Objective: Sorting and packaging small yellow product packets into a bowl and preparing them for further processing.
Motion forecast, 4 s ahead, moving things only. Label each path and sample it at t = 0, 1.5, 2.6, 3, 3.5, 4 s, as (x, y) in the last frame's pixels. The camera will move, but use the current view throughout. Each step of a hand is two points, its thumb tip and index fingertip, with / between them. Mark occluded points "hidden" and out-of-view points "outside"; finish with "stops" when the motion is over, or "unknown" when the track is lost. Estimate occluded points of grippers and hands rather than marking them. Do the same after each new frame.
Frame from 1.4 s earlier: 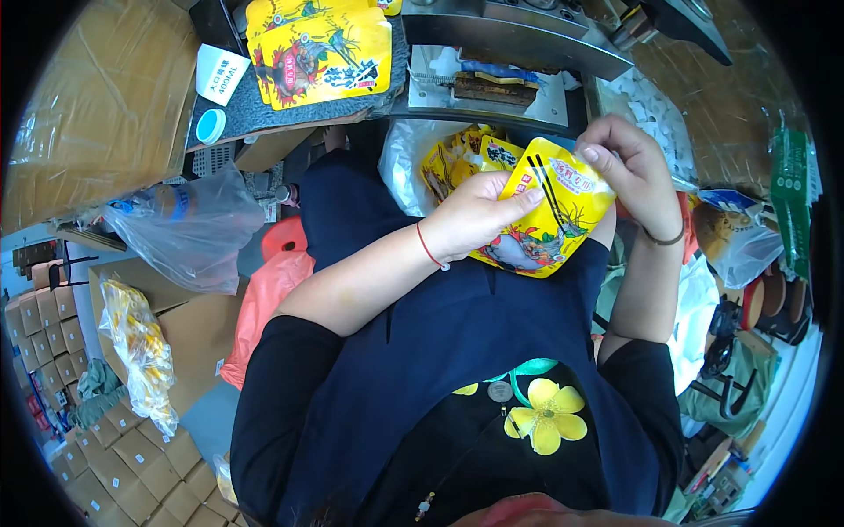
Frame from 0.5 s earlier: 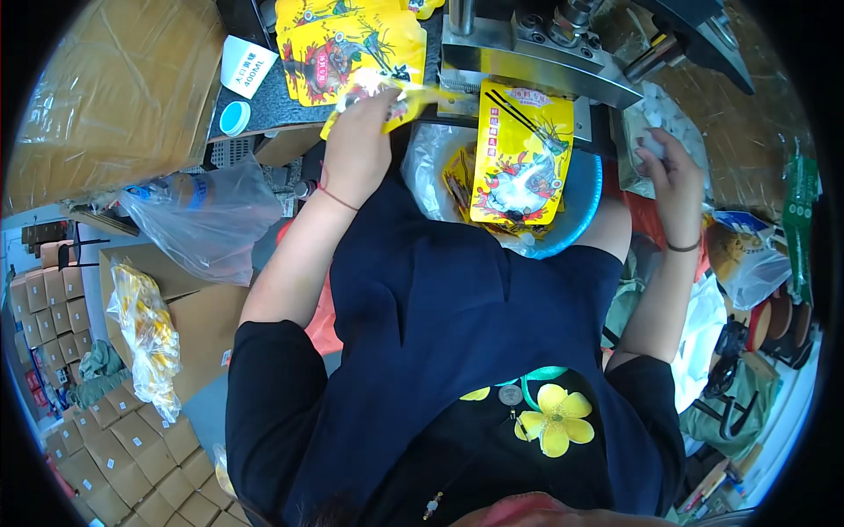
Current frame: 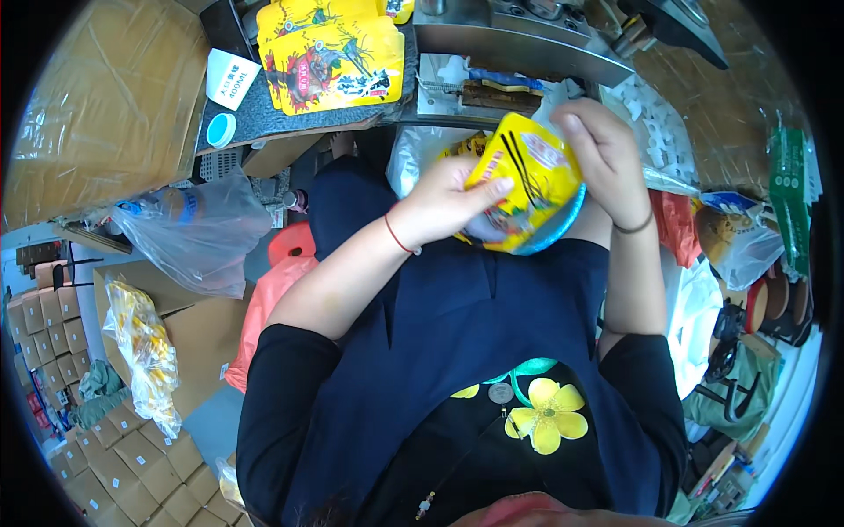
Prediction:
yellow printed pouch: (521, 184) (505, 159) hidden hidden hidden hidden
yellow printed pouch: (339, 66) (464, 133) (499, 149) (499, 149) hidden hidden
yellow printed pouch: hidden (337, 64) (370, 107) (497, 158) (510, 152) (501, 151)
yellow printed pouch: hidden hidden hidden (340, 66) (340, 66) (362, 105)
white plastic spout: hidden hidden hidden (520, 101) (521, 78) hidden
left hand: (513, 184)/(517, 191) (434, 151)/(432, 138) (381, 120)/(380, 87) (481, 168)/(473, 167) (511, 159)/(519, 148) (380, 117)/(382, 93)
right hand: (559, 125)/(555, 120) (551, 128)/(545, 117) (640, 129)/(636, 124) (537, 113)/(535, 99) (636, 127)/(633, 107) (645, 119)/(647, 101)

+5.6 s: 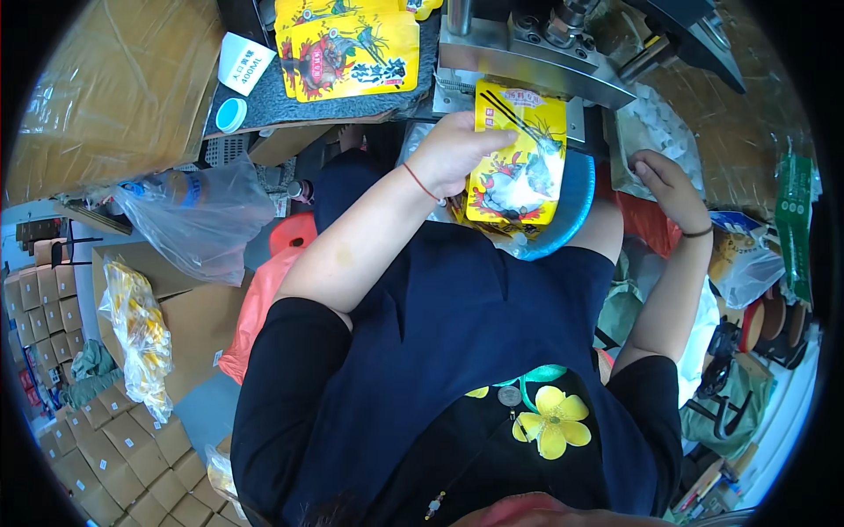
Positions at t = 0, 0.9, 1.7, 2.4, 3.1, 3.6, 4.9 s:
yellow printed pouch: (353, 57) (538, 211) (515, 156) hidden hidden hidden hidden
yellow printed pouch: hidden (360, 56) (388, 106) (542, 210) (555, 217) (520, 154) hidden
yellow printed pouch: hidden hidden hidden (357, 53) (357, 53) (357, 53) (520, 154)
white plastic spout: hidden hidden (658, 135) (585, 159) (595, 160) hidden hidden
left hand: (512, 133)/(518, 126) (536, 201)/(541, 205) (389, 115)/(397, 86) (531, 201)/(533, 205) (550, 219)/(555, 214) (473, 108)/(455, 86) (516, 148)/(519, 136)
right hand: (637, 168)/(632, 166) (573, 147)/(570, 147) (656, 137)/(662, 123) (594, 152)/(590, 151) (609, 159)/(612, 150) (618, 160)/(611, 149) (638, 138)/(634, 122)

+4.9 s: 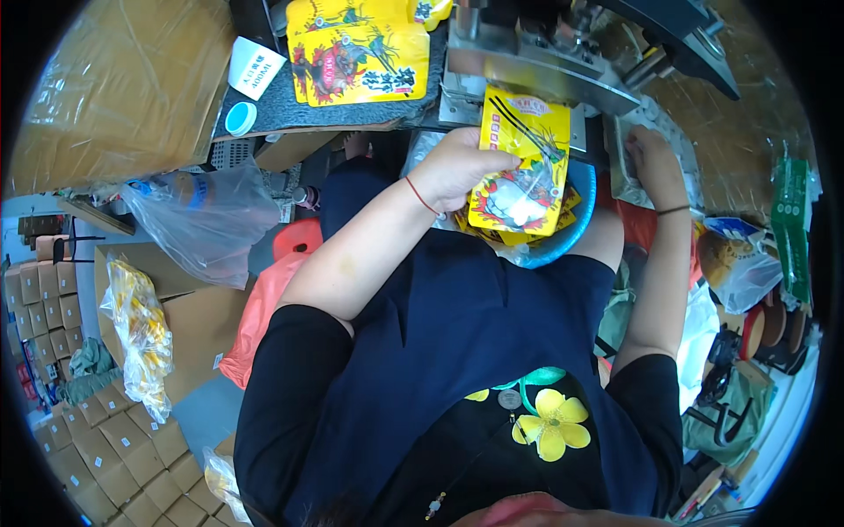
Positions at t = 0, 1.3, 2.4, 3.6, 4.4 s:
yellow printed pouch: (364, 63) (528, 183) hidden hidden hidden
yellow printed pouch: hidden (360, 62) (524, 177) (516, 164) hidden
yellow printed pouch: hidden hidden (363, 61) (363, 61) (527, 179)
left hand: (517, 156)/(520, 145) (528, 182)/(537, 172) (509, 190)/(504, 185) (499, 128)/(495, 119) (513, 187)/(511, 189)
right hand: (636, 145)/(633, 130) (648, 145)/(648, 133) (577, 146)/(571, 143) (645, 150)/(645, 136) (567, 130)/(563, 125)

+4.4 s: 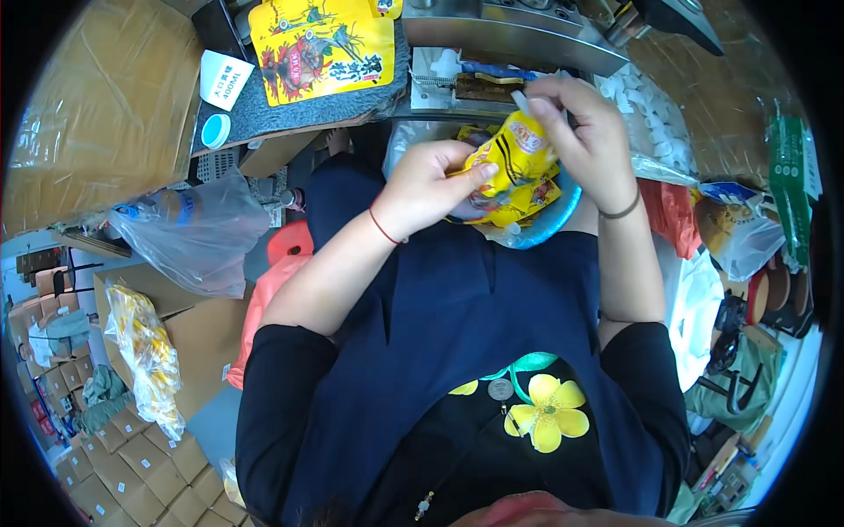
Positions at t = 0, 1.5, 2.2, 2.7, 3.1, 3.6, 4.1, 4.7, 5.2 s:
yellow printed pouch: (508, 161) (513, 143) hidden hidden hidden hidden hidden hidden hidden
yellow printed pouch: (330, 59) (463, 133) (505, 158) (500, 144) (500, 144) hidden hidden hidden hidden
yellow printed pouch: hidden (323, 62) (323, 62) (342, 81) (462, 139) (510, 175) (534, 203) (506, 148) (510, 146)
white plastic spout: hidden (633, 112) (518, 87) (508, 79) (500, 74) hidden hidden hidden hidden
white plastic spout: hidden hidden (620, 130) (602, 135) (586, 140) (566, 146) (563, 138) (507, 72) hidden
left hand: (495, 170)/(494, 172) (453, 154)/(448, 145) (505, 173)/(514, 159) (370, 107)/(364, 73) (455, 158)/(443, 153) (499, 184)/(485, 186) (533, 195)/(533, 203) (504, 156)/(513, 138) (357, 32)/(329, 1)
right hand: (545, 105)/(541, 102) (626, 112)/(629, 101) (609, 137)/(606, 105) (602, 163)/(588, 147) (578, 143)/(567, 128) (583, 140)/(572, 135) (571, 133)/(573, 138) (628, 131)/(623, 109) (624, 120)/(627, 103)

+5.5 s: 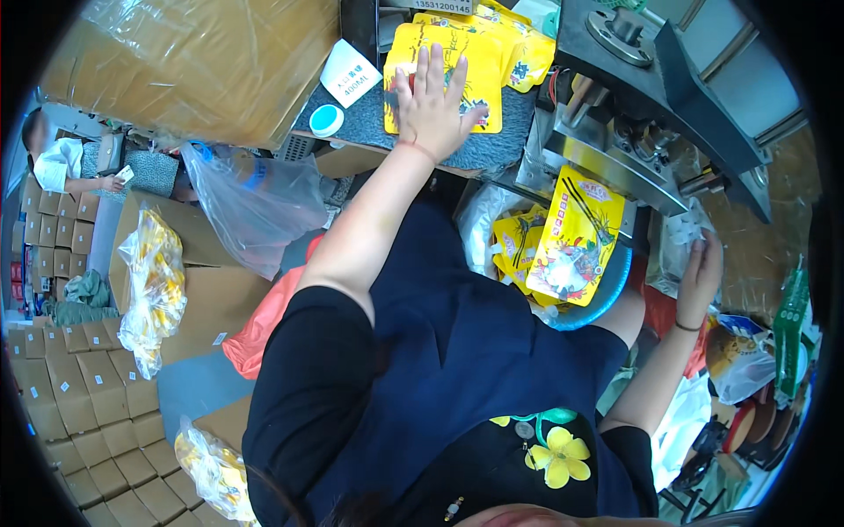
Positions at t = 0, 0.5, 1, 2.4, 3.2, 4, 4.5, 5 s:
yellow printed pouch: (444, 82) (561, 228) (580, 267) hidden hidden hidden hidden hidden
yellow printed pouch: hidden (454, 96) (454, 96) (582, 281) (575, 236) hidden hidden hidden
yellow printed pouch: hidden hidden hidden (451, 100) (506, 162) (593, 299) (574, 238) (578, 240)
yellow printed pouch: hidden hidden hidden hidden (449, 97) (449, 97) (449, 97) (530, 187)
white plastic spout: hidden (628, 223) (608, 207) hidden hidden hidden hidden hidden
white plastic spout: hidden hidden (676, 225) (618, 229) hidden hidden hidden hidden
left hand: (481, 115)/(461, 69) (546, 237)/(543, 227) (574, 273)/(582, 262) (580, 280)/(586, 277) (478, 182)/(482, 174) (587, 294)/(589, 296) (571, 221)/(570, 205) (504, 194)/(505, 191)
right hand: (698, 242)/(701, 229) (625, 233)/(625, 221) (670, 237)/(673, 223) (656, 244)/(658, 231) (655, 249)/(652, 245) (638, 245)/(636, 242) (667, 267)/(669, 267) (650, 245)/(646, 239)

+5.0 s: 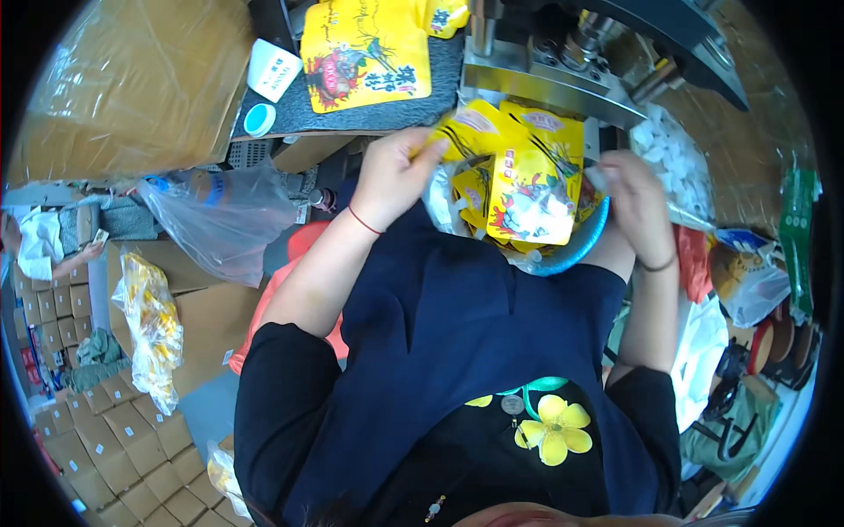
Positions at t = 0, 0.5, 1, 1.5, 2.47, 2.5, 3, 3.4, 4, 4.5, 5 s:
yellow printed pouch: (472, 132) (559, 237) (525, 179) (525, 179) hidden hidden hidden hidden hidden hidden hidden
yellow printed pouch: (367, 61) (367, 61) (367, 61) (466, 155) (540, 175) (540, 175) (540, 175) hidden hidden hidden hidden
yellow printed pouch: hidden hidden hidden (371, 57) (371, 57) (371, 57) (477, 164) (556, 237) (548, 221) (541, 175) (541, 175)
yellow printed pouch: hidden hidden hidden hidden hidden hidden (366, 61) (366, 61) (366, 61) (366, 61) (494, 163)
white plastic spout: hidden hidden hidden hidden (658, 200) (663, 203) (605, 180) (594, 180) (577, 160) hidden hidden
left hand: (442, 146)/(445, 142) (554, 236)/(561, 234) (492, 123)/(469, 96) (458, 160)/(450, 158) (492, 128)/(473, 106) (471, 112)/(449, 85) (476, 177)/(471, 168) (554, 224)/(558, 230) (544, 225)/(554, 215) (461, 101)/(436, 78) (473, 180)/(467, 175)
right hand: (617, 165)/(612, 160) (608, 165)/(602, 159) (652, 160)/(653, 143) (671, 165)/(669, 139) (651, 197)/(647, 186) (660, 196)/(655, 183) (616, 182)/(617, 171) (596, 178)/(599, 179) (651, 154)/(655, 139) (655, 159)/(657, 143) (597, 170)/(591, 162)

